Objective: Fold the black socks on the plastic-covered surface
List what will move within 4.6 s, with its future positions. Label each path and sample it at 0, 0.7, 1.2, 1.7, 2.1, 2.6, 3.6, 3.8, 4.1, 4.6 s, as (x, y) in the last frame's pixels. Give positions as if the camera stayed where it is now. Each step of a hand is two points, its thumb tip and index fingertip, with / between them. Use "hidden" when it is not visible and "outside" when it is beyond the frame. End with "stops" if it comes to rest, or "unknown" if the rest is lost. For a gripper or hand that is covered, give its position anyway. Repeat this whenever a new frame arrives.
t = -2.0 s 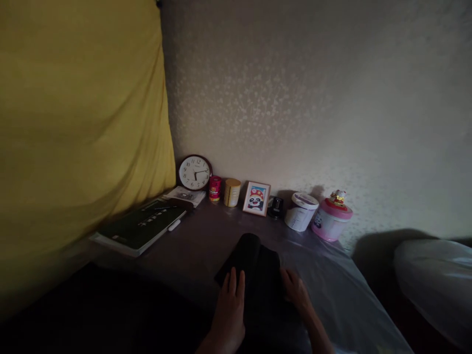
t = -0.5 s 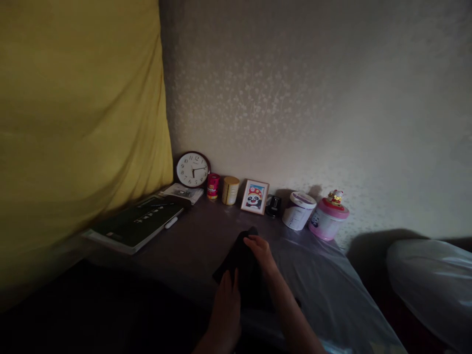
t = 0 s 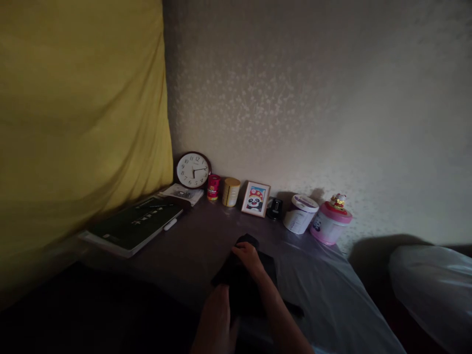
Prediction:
left hand: (229, 312)/(231, 285) (234, 307)/(241, 277) (234, 309)/(240, 275) (228, 321)/(238, 274) (226, 317)/(235, 273) (226, 314)/(233, 272) (226, 318)/(231, 285) (226, 311)/(226, 286) (232, 306)/(245, 279) (225, 297)/(239, 273)
right hand: (233, 248)/(234, 247) (238, 265)/(230, 263) (249, 238)/(244, 239) (281, 268)/(276, 269) (278, 268)/(274, 269) (275, 263)/(272, 270) (237, 244)/(236, 243) (235, 248)/(232, 249) (232, 258)/(226, 260) (241, 241)/(235, 240)

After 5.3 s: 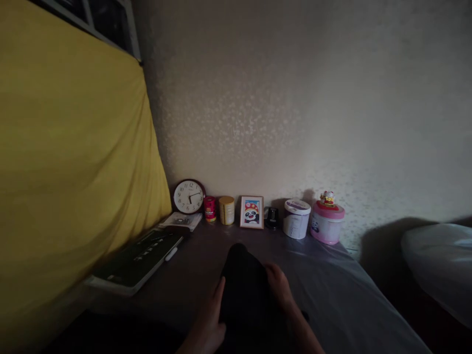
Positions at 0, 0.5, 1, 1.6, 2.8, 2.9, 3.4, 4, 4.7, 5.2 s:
black folding umbrella with strap: (245, 289) (247, 280) (249, 294) (253, 294) (244, 294) (243, 294) (248, 292) stops
left hand: (216, 324)/(224, 276) (219, 309)/(219, 268) (225, 332)/(231, 282) (230, 338)/(235, 287) (230, 327)/(231, 305) (231, 324)/(232, 306) (234, 330)/(242, 295) (231, 332)/(238, 292) (229, 344)/(238, 292) (233, 339)/(238, 294)

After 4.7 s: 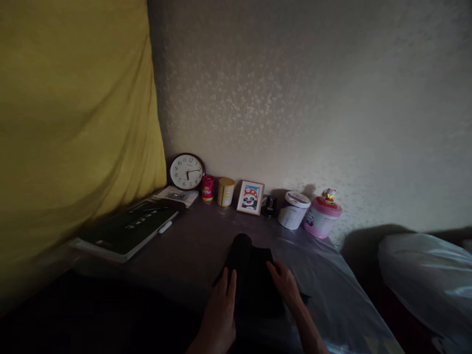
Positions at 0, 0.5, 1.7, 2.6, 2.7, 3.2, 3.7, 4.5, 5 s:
black folding umbrella with strap: (249, 275) (246, 275) (242, 269) (246, 275) (247, 275) (245, 275) (241, 275) (238, 277) (238, 271)
left hand: (223, 317)/(235, 272) (227, 313)/(234, 274) (229, 299)/(236, 273) (233, 298)/(235, 269) (235, 297)/(235, 269) (224, 311)/(230, 269) (223, 313)/(228, 271) (227, 299)/(226, 283) (225, 294)/(235, 275)
right hand: (269, 263)/(268, 265) (246, 242)/(246, 245) (228, 261)/(221, 264) (272, 261)/(267, 257) (272, 263)/(267, 264) (262, 257)/(262, 265) (239, 243)/(238, 244) (225, 259)/(223, 252) (228, 258)/(223, 258)

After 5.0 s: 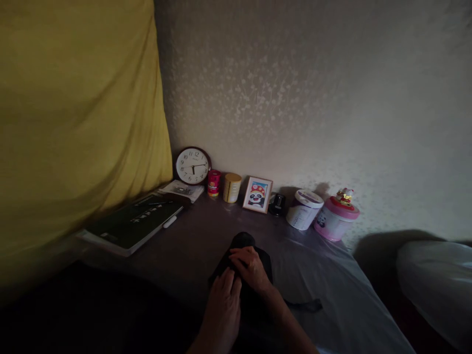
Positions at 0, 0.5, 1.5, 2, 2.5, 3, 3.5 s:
left hand: (229, 297)/(241, 277) (225, 296)/(239, 270) (220, 311)/(236, 270) (222, 313)/(231, 269) (225, 309)/(232, 270) (221, 310)/(228, 275) (225, 303)/(228, 287)
right hand: (233, 259)/(228, 259) (245, 232)/(239, 233) (273, 255)/(268, 256) (264, 258)/(264, 264) (248, 242)/(246, 240) (235, 243)/(235, 237) (225, 270)/(219, 249)

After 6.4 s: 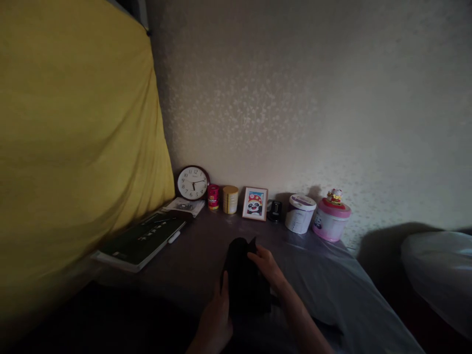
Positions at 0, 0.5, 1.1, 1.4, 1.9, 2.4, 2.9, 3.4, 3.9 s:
left hand: (232, 313)/(227, 271) (222, 317)/(229, 280) (232, 297)/(236, 284) (229, 294)/(233, 286) (228, 298)/(234, 279) (229, 299)/(230, 274) (231, 300)/(229, 275) (221, 319)/(225, 278) (225, 314)/(226, 275)
right hand: (250, 254)/(251, 258) (228, 254)/(229, 253) (225, 264)/(216, 263) (221, 264)/(214, 265) (228, 253)/(222, 254) (252, 244)/(246, 242) (266, 263)/(262, 265) (255, 259)/(255, 256) (231, 251)/(233, 246)

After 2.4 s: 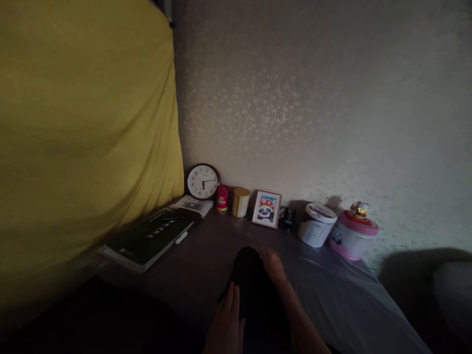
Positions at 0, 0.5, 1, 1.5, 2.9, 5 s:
left hand: (238, 318)/(239, 288) (241, 320)/(239, 290) (228, 341)/(234, 292) (232, 335)/(236, 289) (232, 321)/(240, 286) (230, 331)/(236, 286)
right hand: (264, 254)/(256, 251) (279, 279)/(274, 280) (268, 274)/(267, 269) (241, 261)/(243, 255) (243, 256)/(237, 253) (233, 271)/(237, 259)

